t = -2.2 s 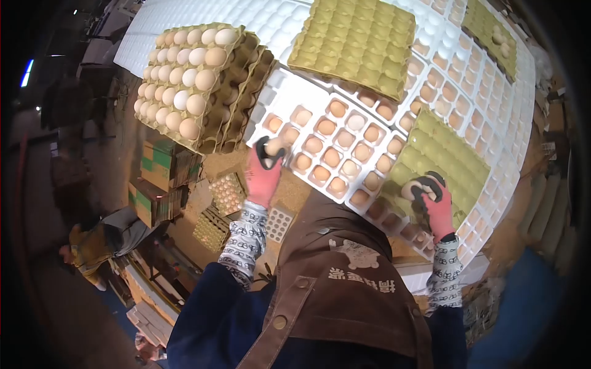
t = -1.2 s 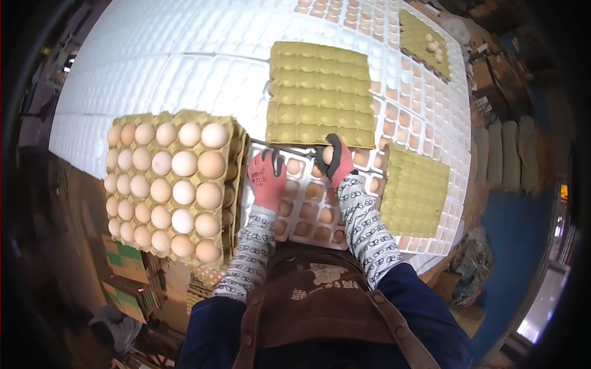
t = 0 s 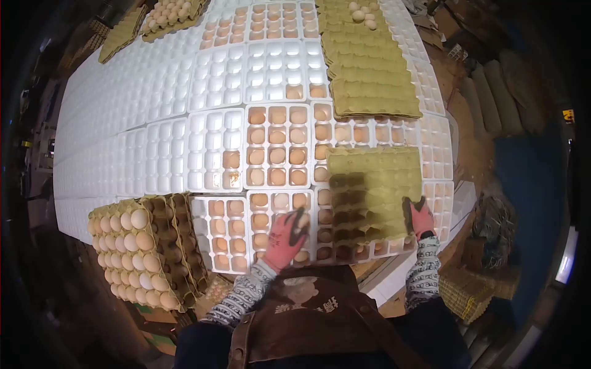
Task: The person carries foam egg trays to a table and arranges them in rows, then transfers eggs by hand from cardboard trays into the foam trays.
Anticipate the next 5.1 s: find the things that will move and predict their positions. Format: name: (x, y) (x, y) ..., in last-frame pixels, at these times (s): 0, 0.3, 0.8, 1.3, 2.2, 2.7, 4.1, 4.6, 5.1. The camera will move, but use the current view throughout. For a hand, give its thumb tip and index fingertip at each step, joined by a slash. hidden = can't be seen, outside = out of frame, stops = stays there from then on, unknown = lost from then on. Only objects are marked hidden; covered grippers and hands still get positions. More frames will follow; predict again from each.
empty green cardboard egg tray: (374, 194) (386, 132) (372, 69) (404, 86) stops
stack of cardboard trays with eggs: (146, 251) (146, 251) (146, 251) (146, 251) (159, 253) (324, 203) stops
olive cardboard egg tray: (129, 254) (129, 254) (129, 254) (129, 254) (155, 257) (322, 205) stops
handful of brown eggs: hidden hidden hidden hidden hidden (268, 157) (290, 133) (248, 88) (252, 80)
handful of pale eggs: hidden hidden hidden hidden hidden (316, 159) (322, 146) (281, 83) (292, 81)
left hand: (305, 236)/(298, 210) (305, 220)/(291, 189) (209, 299)/(181, 279) (86, 251)/(87, 242) (145, 242)/(155, 232) (241, 201)/(252, 188) (276, 189)/(284, 158) (241, 75)/(250, 78) (242, 71)/(243, 60)
right hand: (408, 202)/(422, 197) (434, 173)/(432, 165) (359, 111)/(366, 102) (383, 134)/(376, 131) (208, 236)/(203, 233) (369, 213)/(363, 208) (332, 180)/(316, 146) (282, 86)/(273, 72) (295, 77)/(287, 68)

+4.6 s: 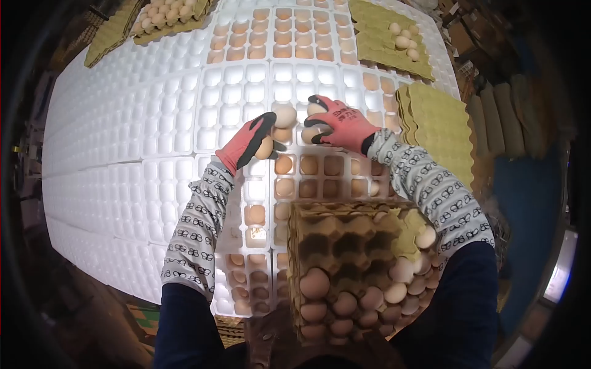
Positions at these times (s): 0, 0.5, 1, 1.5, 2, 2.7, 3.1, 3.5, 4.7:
handful of brown eggs: (277, 131) (279, 116) (291, 118) (278, 116) (278, 116) (278, 116) (278, 116) hidden hidden
handful of pale eggs: (314, 123) (326, 120) (329, 115) (329, 115) (329, 115) (329, 115) (329, 115) hidden hidden
handful of cream eggs: hidden hidden (432, 272) (439, 251) (430, 256) (422, 140) (351, 106) hidden hidden
three brown eggs: hidden hidden (323, 292) (327, 297) (325, 344) (353, 286) (215, 143) (214, 140) (292, 329)
left hand: (273, 118)/(280, 118) (268, 106)/(270, 90) (284, 146)/(285, 126) (311, 285)/(333, 247) (328, 334)/(332, 300) (352, 316)/(361, 289) (191, 126)/(226, 127) (212, 133)/(214, 127) (325, 355)/(334, 337)
right hand: (322, 136)/(310, 115) (335, 123)/(325, 107) (426, 285)/(430, 251) (453, 256)/(450, 221) (433, 273)/(434, 250) (431, 138)/(417, 125) (345, 112)/(340, 93) (240, 130)/(243, 115) (398, 336)/(390, 314)

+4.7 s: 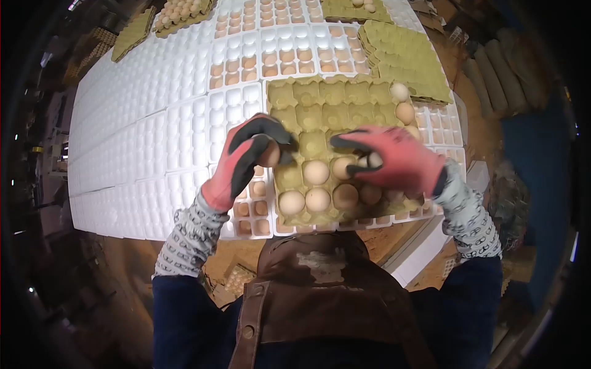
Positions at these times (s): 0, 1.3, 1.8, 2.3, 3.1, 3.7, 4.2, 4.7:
handful of brown eggs: (269, 154) (215, 141) (220, 131) stops
handful of tan eggs: (358, 164) (230, 126) (232, 123) stops
three tan eggs: hidden hidden hidden (360, 111) (343, 181) (214, 215) (202, 185) (196, 214)
handful of white and tan eggs: hidden hidden hidden (413, 139) (410, 155) (340, 194) (221, 165) (218, 198)
left hand: (279, 156)/(289, 140) (210, 135)/(205, 122) (229, 114)/(225, 96) (370, 123)/(373, 101) (342, 212)/(348, 179) (187, 196)/(223, 200) (191, 183)/(205, 176) (198, 217)/(189, 202)
right hand: (369, 160)/(349, 133) (218, 123)/(226, 117) (285, 62)/(273, 47) (431, 134)/(427, 107) (422, 159)/(410, 123) (344, 208)/(342, 183) (224, 180)/(221, 159) (222, 218)/(216, 201)

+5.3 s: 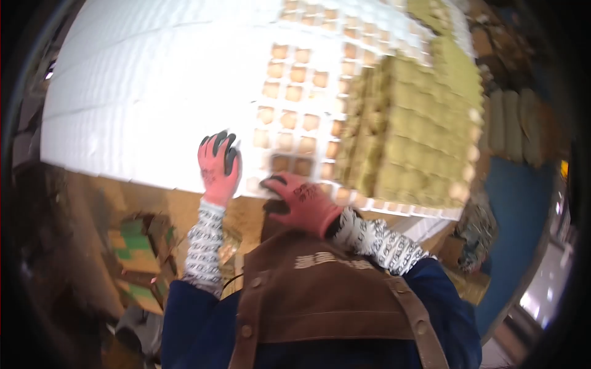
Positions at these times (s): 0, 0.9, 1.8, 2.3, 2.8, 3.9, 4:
olive cardboard egg tray: (427, 134) (427, 134) (427, 134) (427, 134) (427, 134) (413, 147) (412, 149)
handful of brown eggs: (464, 180) (461, 190) (500, 125) (345, 36) (330, 21) hidden hidden
handful of mixed eggs: hidden (483, 158) (480, 113) (297, 34) (293, 18) hidden hidden
cream egg: hidden hidden hidden hidden (294, 31) (451, 58) (447, 48)
left hand: (237, 157)/(232, 139) (495, 168)/(490, 151) (478, 116)/(477, 98) (292, 18)/(300, 24) (303, 23)/(290, 5) (395, 137)/(382, 92) (401, 143)/(383, 98)
right hand: (274, 214)/(269, 184) (463, 202)/(474, 180) (501, 130)/(499, 114) (354, 37)/(348, 23) (334, 10)/(331, 13) (462, 52)/(460, 54) (459, 43)/(457, 46)

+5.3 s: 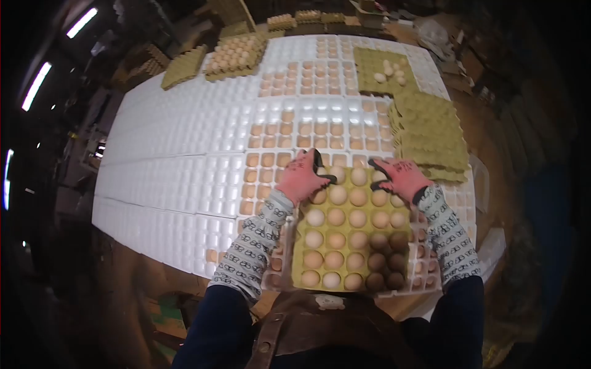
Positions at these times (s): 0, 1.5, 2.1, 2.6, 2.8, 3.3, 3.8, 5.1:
handful of tan eggs: (321, 180) (329, 113) (313, 112) hidden hidden hidden hidden hidden
handful of tan eggs: (380, 183) (358, 117) (334, 100) hidden hidden hidden hidden hidden
handful of pale eggs: hidden hidden hidden hidden (292, 185) (280, 206) (317, 189) (236, 123)
handful of brown eggs: hidden hidden hidden hidden (394, 185) (414, 184) (360, 197) (274, 120)
left hand: (329, 177)/(316, 156) (322, 100)/(331, 107) (311, 113)/(311, 101) (336, 206)/(342, 182) (311, 197)/(314, 180) (284, 201)/(290, 187) (315, 195)/(320, 182) (234, 117)/(234, 109)
right hand: (381, 183)/(379, 157) (355, 114)/(364, 112) (336, 104)/(335, 90) (362, 203)/(356, 175) (394, 182)/(384, 171) (408, 180)/(401, 166) (365, 206)/(357, 189) (272, 124)/(268, 112)

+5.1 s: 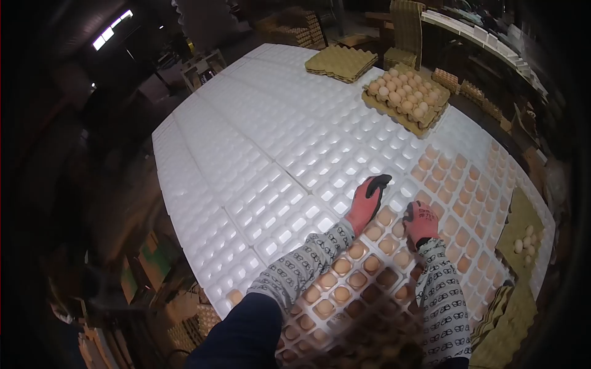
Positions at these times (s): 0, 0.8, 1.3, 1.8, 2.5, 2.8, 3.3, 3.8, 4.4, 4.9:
handful of tan eggs: hidden hidden hidden outside outside outside outside (272, 268) (292, 264) (295, 364)
handful of brown eggs: hidden hidden hidden hidden outside outside outside (312, 263) (318, 260) (318, 260)
left hand: (381, 189)/(388, 179) outside outside outside outside outside outside (282, 265)/(289, 259) (287, 269)/(297, 258) outside
right hand: (407, 222)/(413, 203) outside outside outside outside outside outside (314, 264)/(322, 246) (340, 282)/(347, 257) outside

